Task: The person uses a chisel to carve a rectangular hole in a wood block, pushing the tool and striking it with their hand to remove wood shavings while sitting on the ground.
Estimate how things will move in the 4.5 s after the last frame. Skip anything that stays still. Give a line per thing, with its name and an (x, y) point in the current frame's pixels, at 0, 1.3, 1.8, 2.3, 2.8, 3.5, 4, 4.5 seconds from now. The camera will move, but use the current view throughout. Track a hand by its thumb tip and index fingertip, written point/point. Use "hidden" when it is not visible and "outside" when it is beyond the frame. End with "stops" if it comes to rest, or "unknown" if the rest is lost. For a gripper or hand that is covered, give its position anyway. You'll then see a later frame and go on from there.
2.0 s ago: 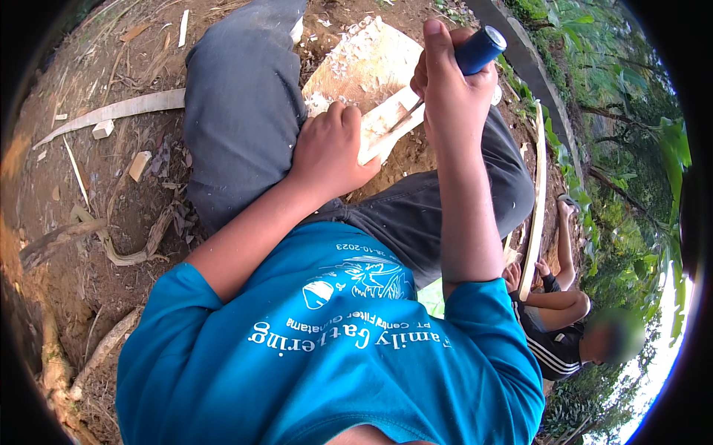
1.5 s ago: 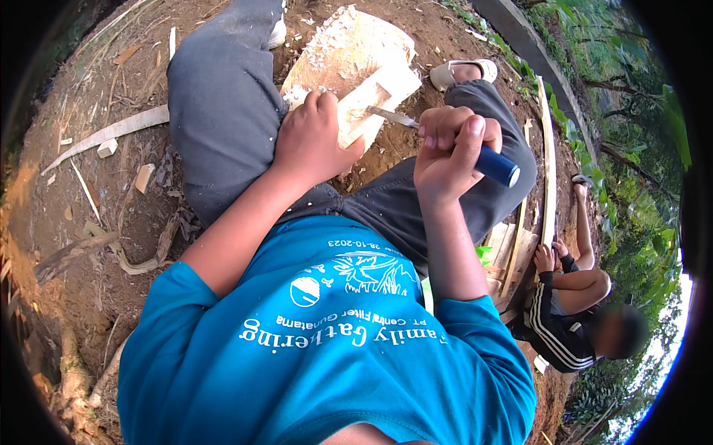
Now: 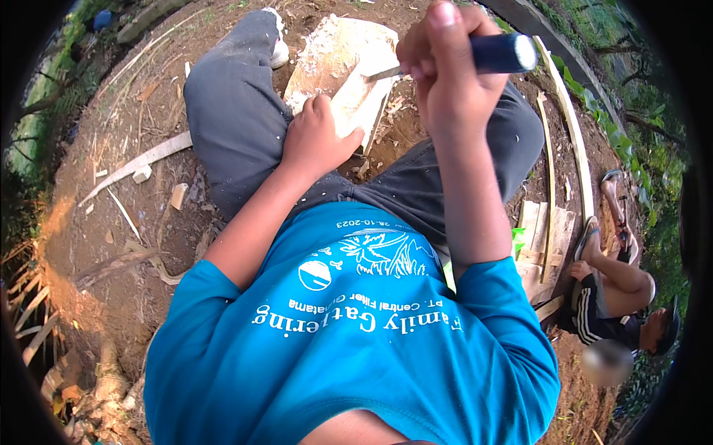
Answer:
chisel with blue handle: (440, 62) (380, 64) (368, 86) (432, 107) (400, 77) (438, 114) (439, 109) (440, 124)
wood block with rectangular recess: (359, 98) (362, 105) (359, 107) (355, 108) (355, 105) (355, 112) (350, 111) (343, 107)
left hand: (357, 134)/(326, 104) (354, 128)/(363, 84) (368, 118)/(389, 68) (338, 125)/(354, 83) (337, 125)/(352, 84) (336, 126)/(350, 89) (340, 130)/(344, 83) (324, 66)/(310, 70)
right hand: (440, 11)/(444, 52) (329, 21)/(365, 54) (322, 30)/(360, 57) (444, 70)/(453, 105) (369, 13)/(399, 53) (467, 94)/(465, 117) (453, 75)/(446, 108) (457, 144)/(447, 123)

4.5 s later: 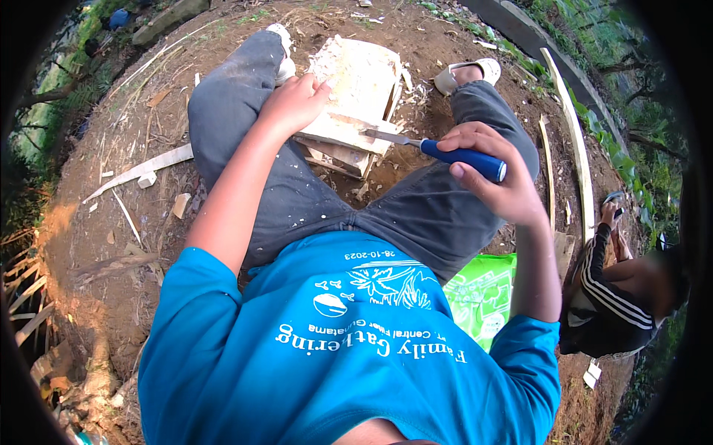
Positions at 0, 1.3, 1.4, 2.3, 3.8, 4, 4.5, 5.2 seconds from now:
chisel with blue handle: (437, 149) (417, 145) (420, 146) (420, 140) (413, 140) (429, 137) (417, 140) (427, 144)
left hand: (328, 86)/(315, 89) (325, 71)/(323, 82) (323, 68)/(325, 82) (334, 88)/(327, 86) (324, 71)/(322, 75) (330, 80)/(319, 74) (326, 83)/(315, 76) (335, 86)/(326, 87)
right hand: (453, 170)/(444, 148) (448, 164)/(416, 148) (449, 166)/(419, 147) (457, 159)/(423, 146) (442, 158)/(416, 141) (462, 147)/(435, 137) (449, 152)/(419, 139) (446, 164)/(420, 133)

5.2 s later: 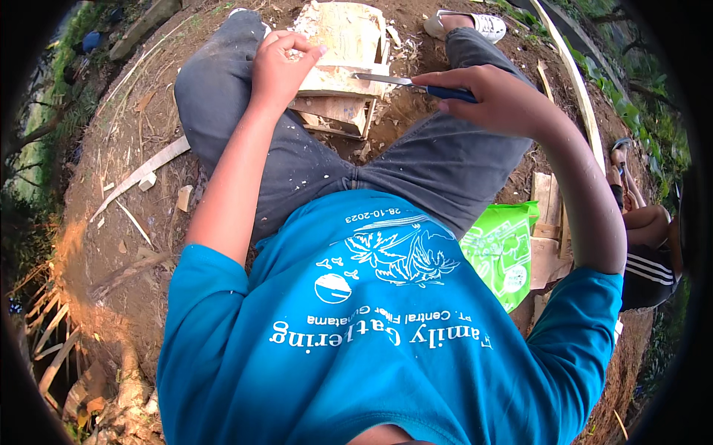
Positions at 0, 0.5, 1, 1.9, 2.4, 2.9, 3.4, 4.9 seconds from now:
chisel with blue handle: (423, 87) (442, 74) (449, 84) (326, 30) (376, 48) (403, 50) (401, 48) outside
wood block with rectangular recess: (334, 80) (350, 79) (329, 72) (346, 71) (355, 71) (365, 73) (341, 68) (350, 31)
left hand: (319, 46)/(310, 49) (348, 78)/(330, 66) (321, 67)/(317, 53) (313, 98)/(316, 55) (340, 94)/(339, 59) (346, 94)/(348, 61) (322, 95)/(320, 55) (361, 65)/(351, 45)
right hand: (446, 105)/(414, 77) (469, 82)/(467, 61) (450, 88)/(460, 69) (305, 60)/(322, 22) (368, 47)/(378, 20) (438, 54)/(414, 29) (431, 61)/(393, 36) outside

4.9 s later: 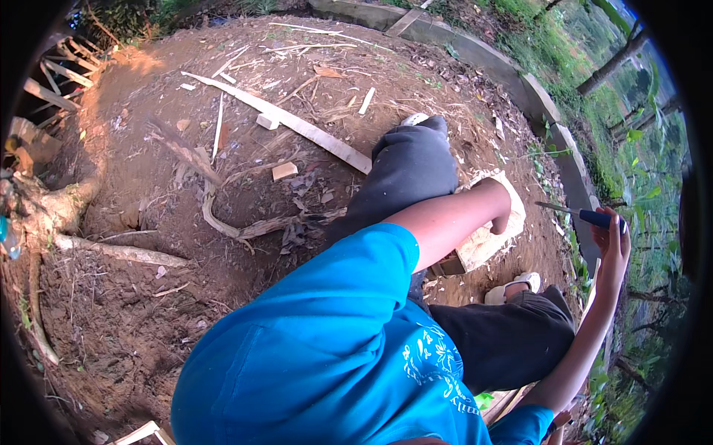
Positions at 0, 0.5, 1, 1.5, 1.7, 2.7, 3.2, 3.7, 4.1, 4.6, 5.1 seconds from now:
chisel with blue handle: (584, 215) (600, 218) (608, 230) (594, 217) (595, 213) (654, 281) (480, 387) (481, 403) (550, 405) (545, 193) (576, 246)
wood block with rectangular recess: (498, 206) (530, 193) (493, 209) (473, 204) (480, 198) hidden hidden hidden (476, 213) (480, 230) (481, 227)
left hand: (486, 233)/(488, 213) (509, 202)/(527, 180) (480, 206)/(502, 197) (473, 194)/(484, 194) (468, 198)/(487, 187) (491, 199)/(503, 199) (492, 203)/(502, 203) (491, 198)/(501, 200) (495, 210)/(500, 215) (487, 222)/(496, 224) (497, 231)/(506, 221)
right hand: (616, 217)/(607, 210) (636, 225)/(624, 221) (621, 229)/(608, 232) (611, 207)/(601, 209) (611, 204)/(603, 204) (641, 280)/(645, 272) (490, 387)/(491, 385) (497, 403)/(496, 401) (559, 403)/(561, 401) (546, 201)/(549, 178) (582, 234)/(580, 229)

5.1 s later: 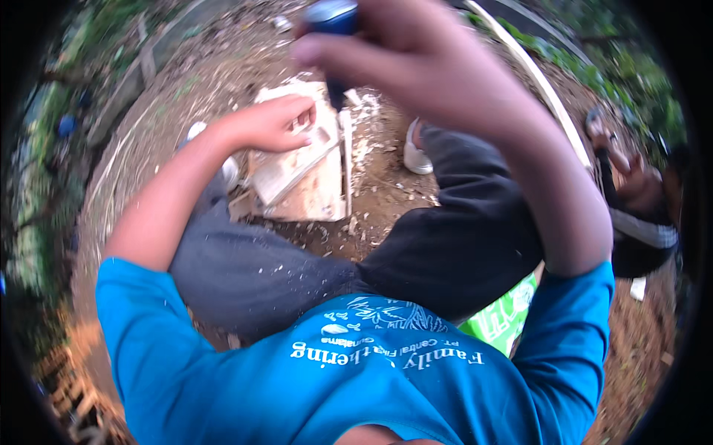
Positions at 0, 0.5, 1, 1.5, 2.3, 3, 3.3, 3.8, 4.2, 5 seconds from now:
chisel with blue handle: (335, 78) (333, 80) (386, 110) (384, 138) (376, 158) (396, 173) (395, 175) (399, 179) (390, 170) (394, 184)
wood block with rectangular recess: (295, 165) (302, 160) (317, 155) (320, 148) (322, 154) (335, 167) (336, 167) (329, 162) (331, 160) (337, 162)
left hand: (308, 147)/(308, 122) (301, 188)/(302, 137) (300, 182)/(317, 138) (308, 169)/(322, 132) (288, 174)/(314, 137) (303, 177)/(319, 142) (303, 178)/(312, 142) (307, 136)/(301, 126) (299, 124)/(296, 125) (298, 127)/(303, 116)
right hand: (304, 65)/(313, 53) (336, 29)/(333, 30) (418, 88)/(412, 78) (408, 145)/(385, 132) (420, 170)/(382, 156) (435, 187)/(405, 173) (427, 190)/(399, 175) (427, 196)/(399, 179) (434, 178)/(408, 168) (426, 201)/(397, 182)

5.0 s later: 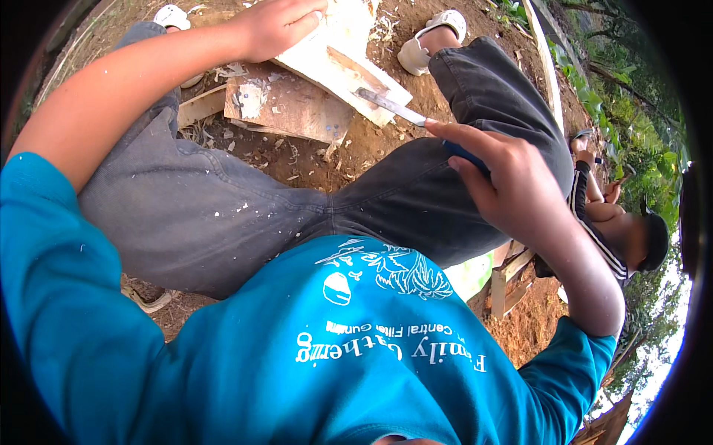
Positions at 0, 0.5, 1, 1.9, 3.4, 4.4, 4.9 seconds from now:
chisel with blue handle: (435, 129) (437, 108) (433, 127) (430, 94) (421, 75) (424, 101) (429, 127)
wood block with rectangular recess: (343, 73) (344, 72) (349, 70) (348, 71) (358, 74) (351, 67) (347, 68)
left hand: (311, 19)/(319, 10) (315, 18)/(322, 12) (320, 17)/(324, 14) (317, 20)/(312, 21) (320, 27)/(318, 23) (330, 17)/(321, 18) (325, 17)/(322, 16)
right hand: (466, 163)/(440, 128) (485, 130)/(458, 104) (474, 169)/(447, 138) (503, 112)/(474, 93) (469, 70)/(452, 58) (472, 111)/(449, 99) (461, 168)/(440, 136)

